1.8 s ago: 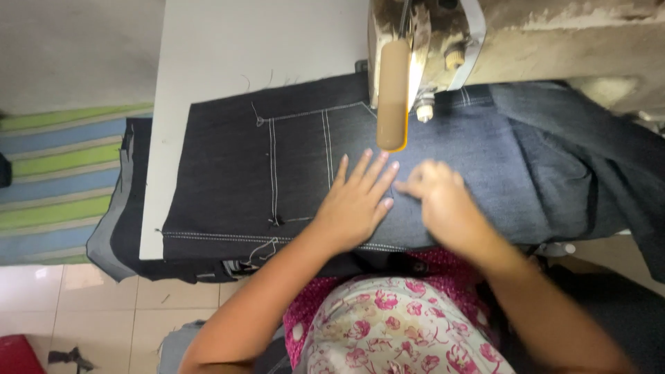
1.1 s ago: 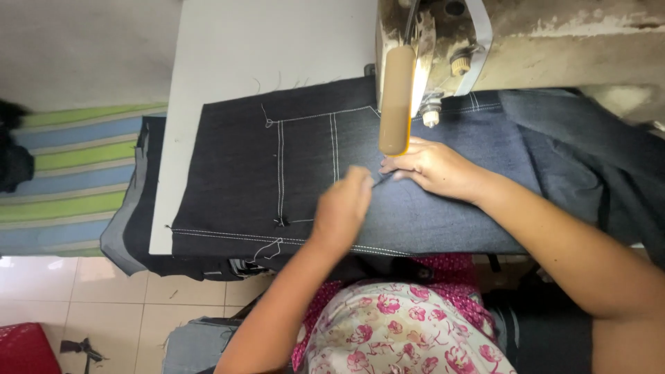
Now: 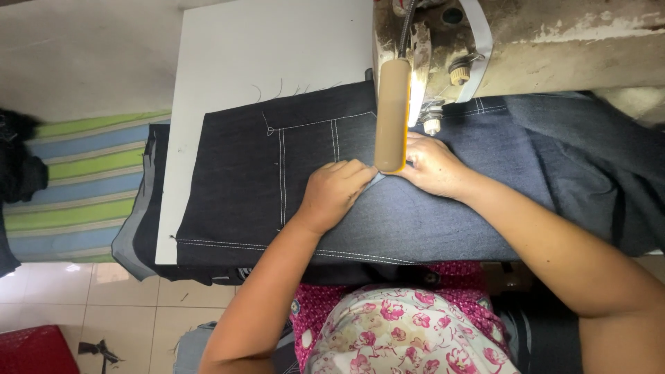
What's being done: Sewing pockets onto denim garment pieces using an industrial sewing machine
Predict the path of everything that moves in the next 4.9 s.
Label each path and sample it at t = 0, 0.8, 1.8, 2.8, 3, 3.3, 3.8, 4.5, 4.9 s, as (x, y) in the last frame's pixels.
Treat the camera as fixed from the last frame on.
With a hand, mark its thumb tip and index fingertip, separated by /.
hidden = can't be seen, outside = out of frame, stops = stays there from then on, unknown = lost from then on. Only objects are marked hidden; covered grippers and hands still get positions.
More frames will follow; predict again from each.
dark denim garment piece with white-stitched pocket: (364, 179) (365, 175) (368, 176) (367, 174) (366, 174) (364, 177) (365, 175) (365, 154) (362, 136)
left hand: (368, 178)/(372, 179) (371, 220)/(386, 201) (381, 213)/(391, 203) (380, 212)/(393, 198) (377, 211)/(392, 197) (373, 209)/(390, 197) (372, 211)/(392, 197) (373, 192)/(390, 172) (369, 171)/(385, 157)
right hand: (382, 171)/(381, 167) (406, 190)/(402, 193) (416, 210)/(401, 192) (432, 207)/(402, 188) (430, 206)/(400, 188) (573, 206)/outside (520, 215)/(519, 168) (518, 182)/(492, 129) (503, 153)/(478, 108)

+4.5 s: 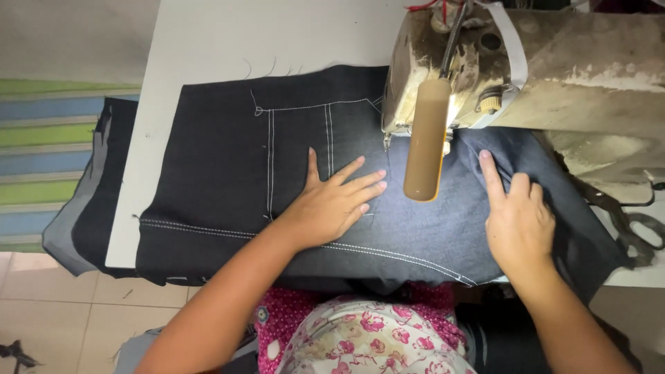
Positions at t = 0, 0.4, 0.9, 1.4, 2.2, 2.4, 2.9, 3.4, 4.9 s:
dark denim garment piece with white-stitched pocket: (359, 164) (358, 145) (359, 130) (359, 127) (347, 173) (348, 167) (348, 167) (351, 163) (344, 161)
left hand: (366, 206)/(385, 186) (362, 183)/(379, 169) (361, 167)/(378, 156) (361, 163)/(382, 149) (385, 197)/(388, 165) (378, 198)/(385, 169) (350, 135)/(365, 124) (369, 131)/(374, 101) (373, 192)/(388, 172)
right hand: (503, 208)/(486, 155) (491, 179)/(475, 133) (526, 192)/(559, 158) unknown

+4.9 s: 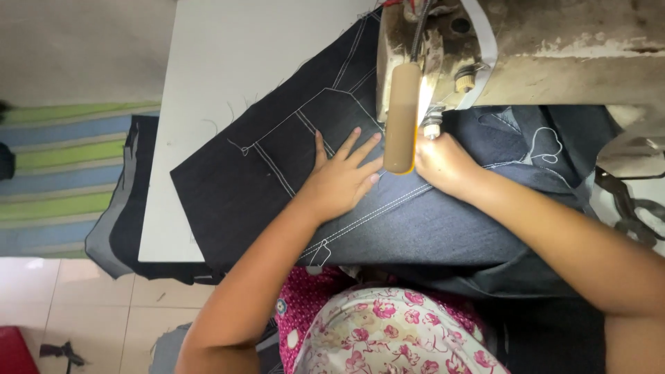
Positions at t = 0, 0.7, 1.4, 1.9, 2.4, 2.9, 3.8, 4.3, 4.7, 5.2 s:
dark denim garment piece with white-stitched pocket: (348, 156) (357, 146) (349, 143) (350, 141) (349, 142) (350, 149) (349, 131) (351, 119) (353, 119) (350, 153)
left hand: (375, 182)/(390, 163) (306, 159)/(317, 147) (383, 180)/(365, 163) (380, 173)/(366, 165) (360, 179)/(366, 172) (364, 169)/(385, 161) (363, 158)/(381, 151) (364, 147)/(378, 143) (364, 146)/(383, 136) (367, 158)/(381, 136)
right hand: (407, 153)/(408, 147) (391, 156)/(385, 159) (390, 159)/(389, 146) (386, 159)/(383, 155) (390, 166)/(380, 153) (536, 234)/(586, 204) unknown

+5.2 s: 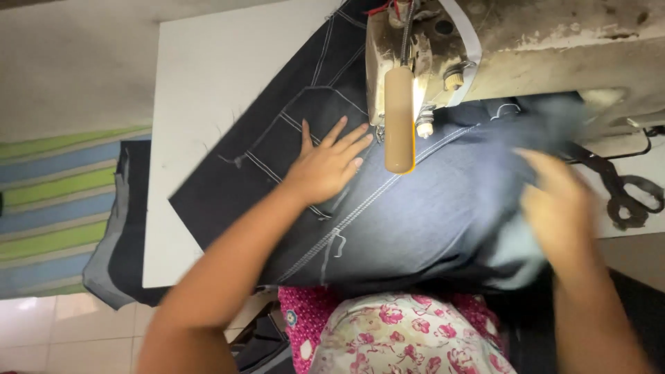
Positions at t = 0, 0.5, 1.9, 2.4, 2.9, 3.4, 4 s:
dark denim garment piece with white-stitched pocket: (343, 156) (360, 170) (366, 166) (360, 149) (358, 137) (357, 134) (358, 140)
left hand: (360, 159)/(371, 137) (371, 177)/(371, 143) (399, 220)/(388, 175) (393, 203)/(386, 157) (380, 185)/(369, 147) (296, 175)/(296, 148) (372, 214)/(383, 182)
right hand: (535, 198)/(520, 153) (414, 182)/(408, 151) (460, 189)/(450, 164) (453, 170)/(445, 142) (405, 206)/(382, 183) (395, 201)/(385, 181) (405, 213)/(392, 188)

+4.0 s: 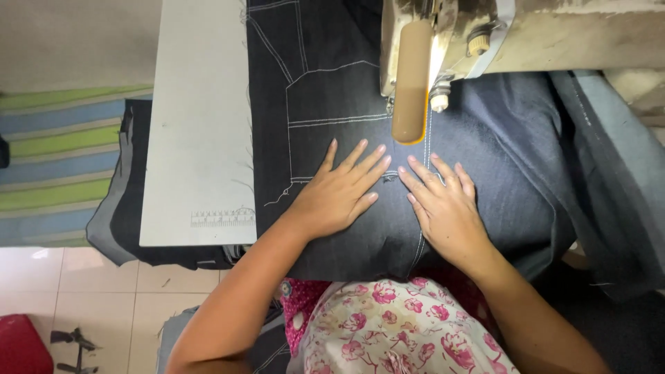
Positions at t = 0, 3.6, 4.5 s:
dark denim garment piece with white-stitched pocket: (369, 116) (357, 68) (305, 145)
left hand: (376, 196)/(390, 163) (371, 132)/(383, 114) (375, 160)/(379, 131)
right hand: (410, 198)/(400, 171) outside (481, 162)/(429, 133)

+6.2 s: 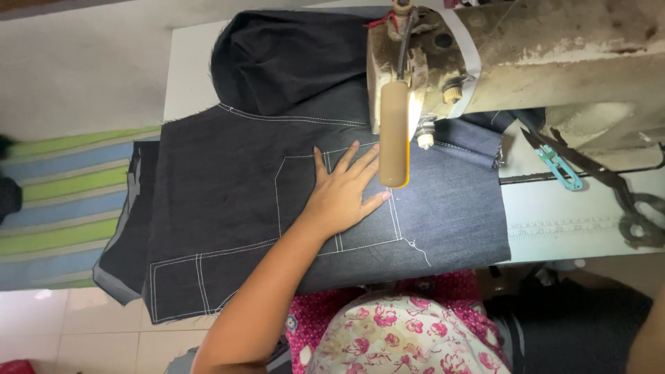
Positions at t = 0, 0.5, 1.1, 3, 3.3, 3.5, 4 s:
dark denim garment piece with white-stitched pocket: (310, 179) (313, 179) (322, 180) (376, 191) stops
left hand: (388, 197)/(384, 156) (383, 194)/(385, 161) (321, 132)/(295, 109) (396, 212)/(393, 170) (392, 219)/(392, 190) (393, 252)/(399, 221) (384, 269)/(396, 237)

